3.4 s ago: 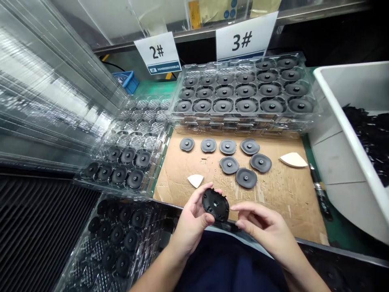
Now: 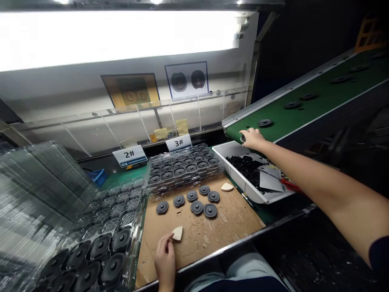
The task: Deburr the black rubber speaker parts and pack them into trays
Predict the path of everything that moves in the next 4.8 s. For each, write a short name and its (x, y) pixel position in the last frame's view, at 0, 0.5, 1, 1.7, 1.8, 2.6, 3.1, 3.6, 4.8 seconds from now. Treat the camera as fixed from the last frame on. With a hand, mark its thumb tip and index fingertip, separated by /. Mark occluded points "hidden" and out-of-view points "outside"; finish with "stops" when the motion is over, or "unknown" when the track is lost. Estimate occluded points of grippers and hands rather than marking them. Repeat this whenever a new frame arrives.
black rubber speaker part: (244, 138) (219, 184) (219, 232) (187, 231) (185, 231) (164, 225) (174, 218) (179, 221) (177, 217)
cream wedge sponge: (177, 234) (177, 234) (177, 234) (177, 234) (177, 234) (179, 216) (179, 203) (178, 214) (161, 211)
left hand: (172, 237)/(173, 235) (176, 238)/(174, 232) (175, 237)/(174, 232) (183, 235)/(182, 225) (180, 231)/(180, 223) (156, 229)/(159, 223) (169, 221)/(172, 215) (179, 219)/(180, 212) (172, 221)/(180, 216)
right hand: (240, 140)/(241, 134) (222, 194)/(210, 182) (229, 243)/(201, 231) (184, 257)/(179, 226) (182, 254)/(178, 224) (183, 263)/(174, 255) (182, 212)/(177, 207) (179, 216)/(171, 215) (171, 205)/(165, 211)

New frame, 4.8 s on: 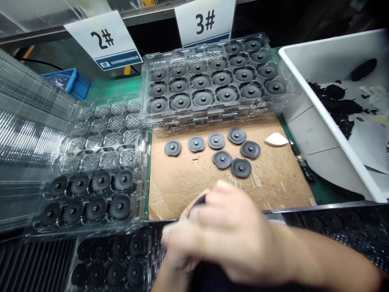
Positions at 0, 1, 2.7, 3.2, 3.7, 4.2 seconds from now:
black rubber speaker part: (199, 201) (207, 223) (220, 211) (227, 212) (207, 195) (211, 201)
cream wedge sponge: (167, 237) hidden (226, 194) (237, 200) (237, 195) (226, 225)
left hand: (194, 226)/(201, 189) (222, 225)/(215, 189) (214, 233)/(213, 188) (234, 227)/(215, 184) (199, 203)/(197, 175) (209, 208)/(207, 183)
right hand: (195, 213)/(178, 212) (230, 227)/(209, 216) (251, 219)/(223, 205) (269, 212)/(252, 199) (238, 194)/(227, 190) (229, 219)/(208, 220)

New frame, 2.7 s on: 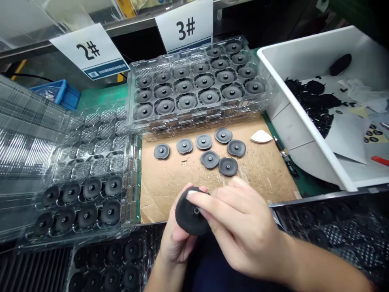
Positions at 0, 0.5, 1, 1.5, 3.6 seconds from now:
black rubber speaker part: (194, 211) (200, 211) (188, 196) (192, 201) (188, 224)
cream wedge sponge: (192, 195) (197, 199) (219, 194) (196, 223) (160, 212)
left hand: (183, 231)/(192, 188) (202, 225)/(192, 185) (176, 205)/(181, 177) (186, 208)/(190, 185) (177, 221)/(190, 201)
right hand: (213, 216)/(190, 205) (229, 209)/(209, 197) (220, 193)/(211, 190) (198, 217)/(180, 220) (182, 207)/(167, 207)

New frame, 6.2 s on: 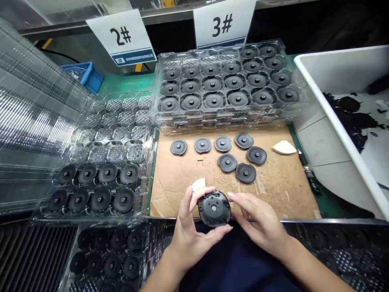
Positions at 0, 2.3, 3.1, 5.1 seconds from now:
left hand: (225, 227)/(188, 188) (185, 190)/(187, 180) (185, 198)/(191, 188) unknown
right hand: (235, 212)/(225, 194) outside outside unknown

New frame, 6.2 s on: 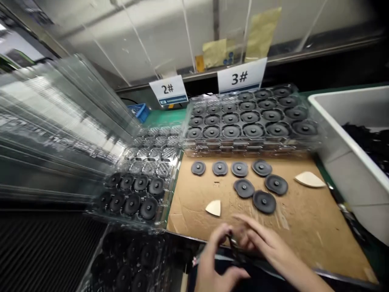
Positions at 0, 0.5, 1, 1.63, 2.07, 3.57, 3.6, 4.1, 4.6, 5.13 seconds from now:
black rubber speaker part: (233, 246) (194, 225) (214, 233) (249, 247) hidden (228, 226) (230, 227) (239, 242) (250, 281) (243, 255)
cream wedge sponge: (214, 208) (210, 197) (201, 212) (245, 220) (234, 227) (253, 239) (255, 241) (230, 219) (234, 259) (253, 223)
left hand: (240, 268)/(225, 225) (183, 231)/(191, 214) (208, 229)/(214, 211) (251, 249)/(244, 218) unknown
right hand: (242, 229)/(231, 218) (213, 204)/(208, 199) (218, 223)/(208, 216) (264, 236)/(246, 232) (259, 234)/(242, 230) (259, 233)/(250, 226) (259, 234)/(251, 227) (242, 234)/(227, 225) (259, 260)/(236, 258) (256, 219)/(245, 211)

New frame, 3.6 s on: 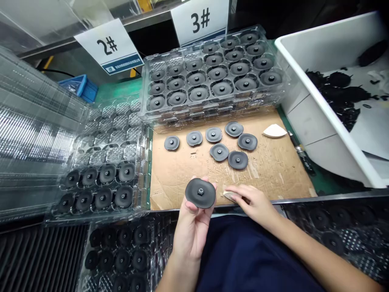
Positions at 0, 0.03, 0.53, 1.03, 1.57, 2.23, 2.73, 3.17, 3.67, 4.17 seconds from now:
black rubber speaker part: (201, 193) (203, 193) (211, 204) (222, 236) (213, 217) (204, 209) (211, 215) (217, 221) (193, 216) (191, 213)
cream wedge sponge: (229, 195) (231, 197) (202, 186) (206, 225) (227, 182) (202, 202) (202, 216) (210, 172) (221, 183) (171, 196)
left hand: (190, 198)/(194, 178) (192, 198)/(196, 178) (212, 205)/(208, 184) (218, 217)/(218, 192) (194, 227)/(210, 193) (205, 213)/(203, 188) unknown
right hand: (233, 190)/(226, 186) (233, 191)/(226, 187) (211, 197)/(196, 193) (223, 220)/(203, 224) (228, 179)/(218, 175) (208, 212)/(192, 204) (222, 223)/(205, 223) (216, 173)/(201, 169) (223, 184)/(215, 178) (196, 211)/(179, 204)

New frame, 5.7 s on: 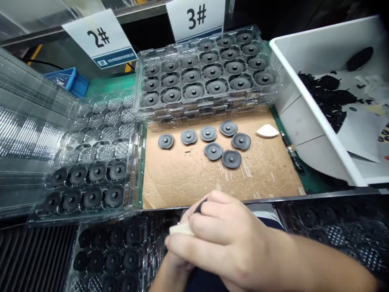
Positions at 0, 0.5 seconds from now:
cream wedge sponge: (181, 230) (187, 176)
right hand: (200, 222)/(182, 219) (193, 180)/(184, 175)

